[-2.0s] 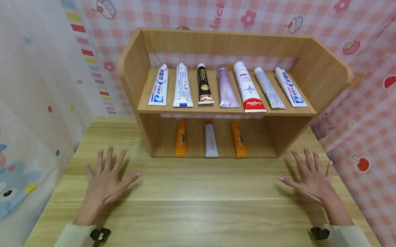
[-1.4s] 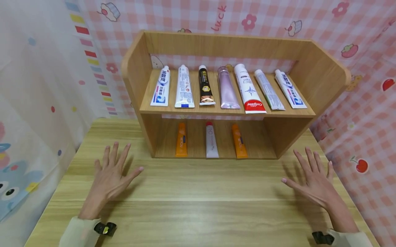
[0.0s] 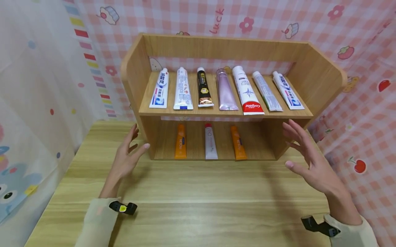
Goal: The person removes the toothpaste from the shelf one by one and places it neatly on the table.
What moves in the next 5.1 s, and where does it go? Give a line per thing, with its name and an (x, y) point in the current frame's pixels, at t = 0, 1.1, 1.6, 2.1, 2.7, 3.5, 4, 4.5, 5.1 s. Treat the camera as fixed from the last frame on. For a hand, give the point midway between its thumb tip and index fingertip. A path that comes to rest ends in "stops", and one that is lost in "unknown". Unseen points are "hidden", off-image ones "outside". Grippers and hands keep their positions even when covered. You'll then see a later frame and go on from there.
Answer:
right hand: (282, 141) (281, 109) (281, 96) (273, 84) (264, 74) (244, 81) (240, 85) (238, 86) (237, 89)

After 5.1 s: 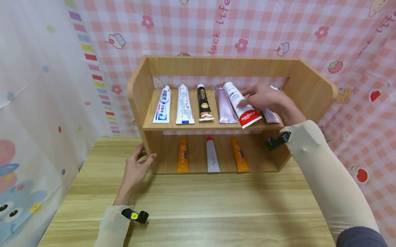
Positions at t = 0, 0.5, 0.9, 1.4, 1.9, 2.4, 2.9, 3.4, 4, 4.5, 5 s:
white and red Colgate toothpaste tube: (241, 105) (241, 104) (244, 102) (247, 101) (248, 104) (249, 107) (250, 116) (248, 127) (242, 140) (238, 151) (235, 162)
right hand: (235, 102) (236, 102) (239, 100) (244, 98) (245, 102) (246, 105) (248, 113) (246, 124) (240, 137) (236, 148) (234, 158)

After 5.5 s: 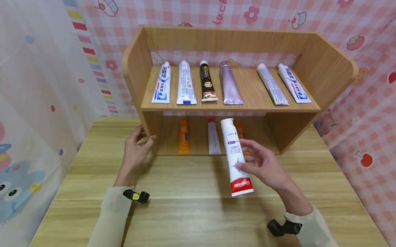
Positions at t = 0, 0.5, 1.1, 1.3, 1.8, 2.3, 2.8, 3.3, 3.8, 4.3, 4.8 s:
white and red Colgate toothpaste tube: (236, 158) (233, 166) (229, 177) (229, 182) (228, 187) stops
right hand: (234, 153) (230, 160) (227, 171) (226, 175) (225, 180) (225, 181) (228, 182) (235, 169) (238, 154) (245, 144) (253, 136)

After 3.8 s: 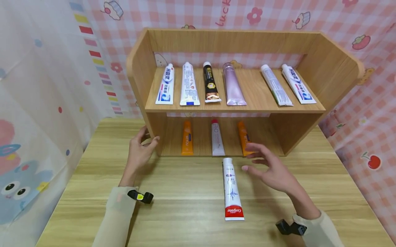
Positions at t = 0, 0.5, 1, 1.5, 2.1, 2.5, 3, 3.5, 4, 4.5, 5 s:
right hand: (241, 155) (249, 145) (257, 136) (265, 125) (268, 103) (267, 90) (263, 80) (257, 71) (248, 68) (237, 72) (232, 77)

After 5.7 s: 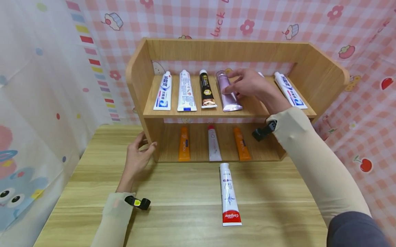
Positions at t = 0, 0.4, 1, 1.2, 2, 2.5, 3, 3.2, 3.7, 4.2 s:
shiny lilac toothpaste tube: (228, 91) (226, 93) (227, 94) (228, 93) (229, 93) (232, 95) (235, 97) (237, 99) (240, 107) (243, 117)
right hand: (223, 87) (220, 89) (222, 89) (223, 88) (227, 86) (230, 88) (234, 90) (235, 92) (239, 101) (243, 110)

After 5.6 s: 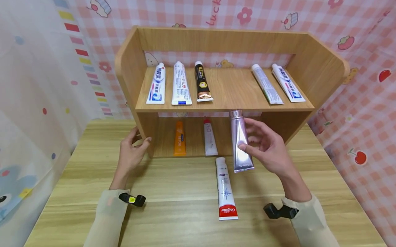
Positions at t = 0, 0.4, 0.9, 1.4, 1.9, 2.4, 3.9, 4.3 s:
shiny lilac toothpaste tube: (241, 141) (240, 149) (240, 156) (241, 168) (244, 178) (243, 182) stops
right hand: (239, 133) (238, 141) (238, 149) (238, 159) (240, 168) (239, 172) (240, 175) (241, 171)

